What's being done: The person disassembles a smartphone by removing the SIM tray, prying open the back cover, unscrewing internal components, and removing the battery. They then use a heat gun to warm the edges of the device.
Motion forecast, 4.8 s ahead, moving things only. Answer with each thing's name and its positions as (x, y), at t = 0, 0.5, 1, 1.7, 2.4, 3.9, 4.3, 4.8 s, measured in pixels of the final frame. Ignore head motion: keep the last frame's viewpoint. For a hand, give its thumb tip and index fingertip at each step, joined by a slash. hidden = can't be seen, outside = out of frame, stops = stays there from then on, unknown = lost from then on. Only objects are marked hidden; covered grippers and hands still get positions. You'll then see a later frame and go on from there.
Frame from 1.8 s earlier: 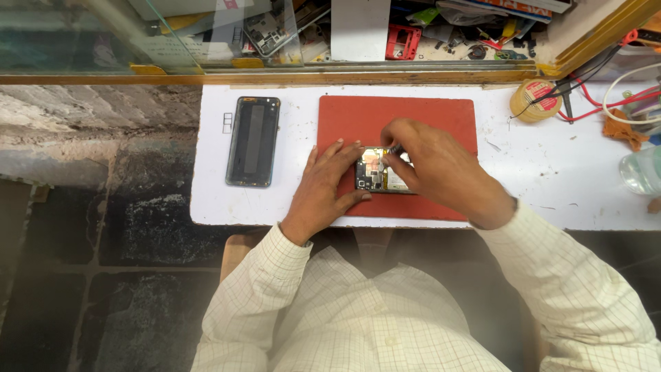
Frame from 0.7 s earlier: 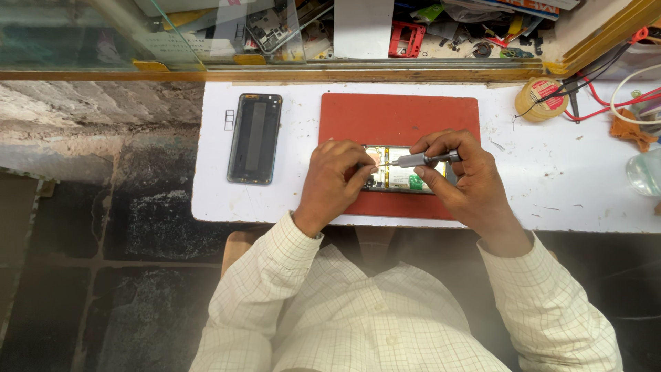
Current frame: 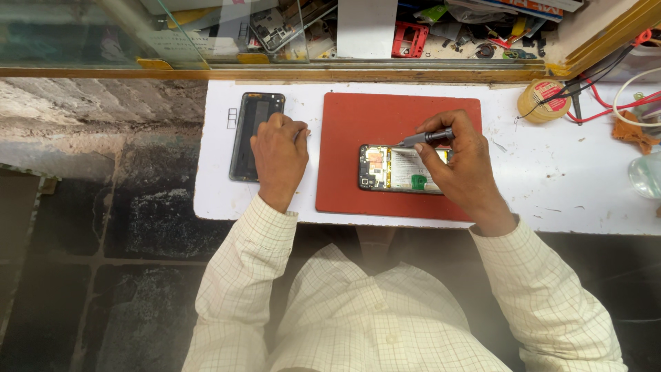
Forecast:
grey precision screwdriver: (422, 138) (419, 137) (416, 135) (388, 131) (390, 130) (430, 144) (422, 145) (427, 147)
left hand: (306, 131)/(304, 130) (345, 161)/(341, 156) (365, 180)/(359, 166) (363, 180)/(359, 165) (362, 178)/(358, 165) (356, 150)/(351, 146) (357, 152)/(353, 150) (317, 135)/(314, 131)
right hand: (419, 144)/(431, 128) (414, 144)/(425, 128) (411, 144)/(420, 128) (383, 136)/(383, 123) (383, 131)/(390, 113) (427, 152)/(441, 135) (420, 154)/(435, 137) (426, 152)/(437, 138)

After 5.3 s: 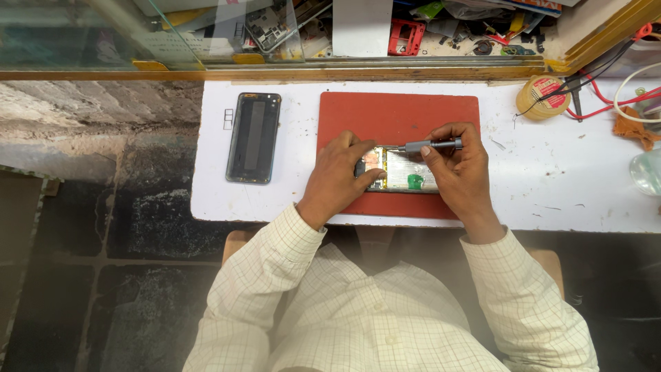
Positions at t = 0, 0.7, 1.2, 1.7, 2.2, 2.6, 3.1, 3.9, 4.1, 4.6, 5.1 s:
grey precision screwdriver: (424, 146) (425, 147) (482, 144) (563, 150) (548, 148) (519, 151) stops
thin metal bracket strip: hidden hidden (323, 144) (302, 141) (297, 136) (292, 131) stops
left hand: (384, 176)/(374, 145) (386, 174)/(378, 146) (324, 121)/(321, 118) (307, 119)/(302, 116) (297, 117)/(292, 112) (356, 150)/(354, 146) (372, 158)/(373, 160) (374, 159)/(378, 151) (376, 172)/(374, 147) (381, 197)/(366, 144) (380, 197)/(366, 143)
right hand: (424, 148)/(435, 136) (424, 150)/(437, 137) (478, 149)/(498, 140) (553, 154)/(567, 159) (539, 158)/(549, 164) (542, 159)/(552, 160) (544, 162)/(552, 163) (541, 157)/(548, 162) (527, 161)/(535, 161) (418, 193)/(421, 171) (418, 193)/(422, 185)

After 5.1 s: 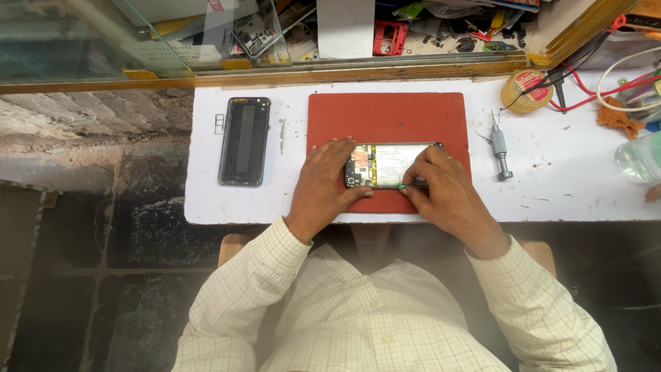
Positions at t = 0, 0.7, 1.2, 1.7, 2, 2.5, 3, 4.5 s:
black smartphone body: (395, 165) (395, 168) (408, 164) (400, 158) (399, 159) (399, 160) (393, 163) (403, 131)
white phone battery with green pull tab: (399, 164) (415, 134) (320, 122) (261, 124) (255, 129) (253, 133) stops
left hand: (372, 195)/(355, 143) (372, 196)/(359, 142) (368, 193)/(355, 156) (369, 194)/(357, 142) (371, 196)/(357, 141) (363, 187)/(356, 143) (369, 193)/(364, 135) (379, 117)/(384, 97)
right hand: (408, 190)/(411, 182) (439, 132)/(445, 128) (332, 132)/(333, 109) (272, 126)/(271, 113) (263, 131)/(268, 117) (271, 133)/(277, 121) (438, 144)/(445, 125) (420, 143)/(417, 129)

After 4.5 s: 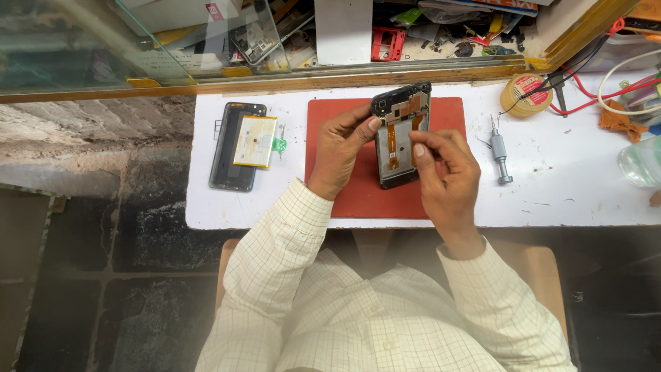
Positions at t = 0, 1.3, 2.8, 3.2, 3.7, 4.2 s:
black smartphone body: (401, 135) (386, 138) (402, 153) (402, 155) (397, 152) (396, 150)
left hand: (376, 122)/(381, 102) (363, 117)/(356, 114) (350, 159)/(349, 127) (349, 164)/(349, 129) stops
right hand: (417, 148)/(413, 134) (382, 196)/(409, 153) (458, 159)/(460, 129) (454, 163)/(460, 132) (508, 162)/(527, 151) (554, 132)/(574, 129)

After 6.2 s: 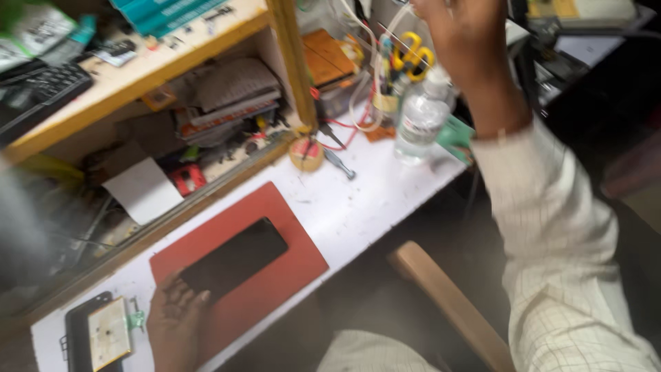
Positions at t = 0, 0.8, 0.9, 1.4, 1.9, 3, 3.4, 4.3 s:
black smartphone body: (233, 259) (232, 318) (234, 319) (252, 306) (230, 311) (247, 310) stops
black heat gun with hose: hidden (481, 107) (490, 113) hidden hidden outside outside outside
left hand: (206, 300)/(180, 276) (207, 357)/(183, 337) (209, 359)/(185, 338) (221, 338)/(206, 317) (200, 340)/(191, 321) (210, 336)/(205, 317) stops

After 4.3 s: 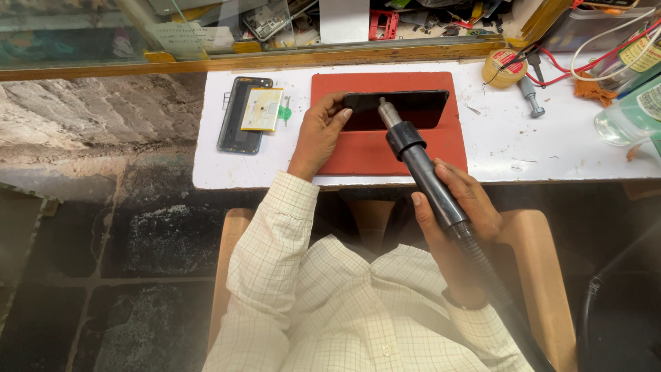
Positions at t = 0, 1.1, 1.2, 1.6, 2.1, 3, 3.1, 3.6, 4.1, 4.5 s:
black heat gun with hose: (421, 165) (480, 162) (477, 163) (433, 164) (393, 164) (389, 186) (390, 180) (391, 180) (399, 187) (416, 187)
left hand: (349, 111)/(352, 94) (349, 112)/(353, 91) (348, 112)/(353, 90) (347, 112)/(353, 90) (342, 106)/(353, 91) (337, 103)/(352, 92) (337, 103)/(352, 92) (337, 104)/(352, 92) (344, 108)/(352, 91) (347, 114)/(353, 90)
right hand: (415, 194)/(436, 164) (472, 184)/(495, 167) (469, 185)/(492, 167) (429, 190)/(449, 163) (388, 191)/(407, 161) (383, 206)/(400, 178) (383, 201)/(401, 173) (386, 203)/(402, 174) (396, 211)/(411, 182) (412, 212)/(429, 184)

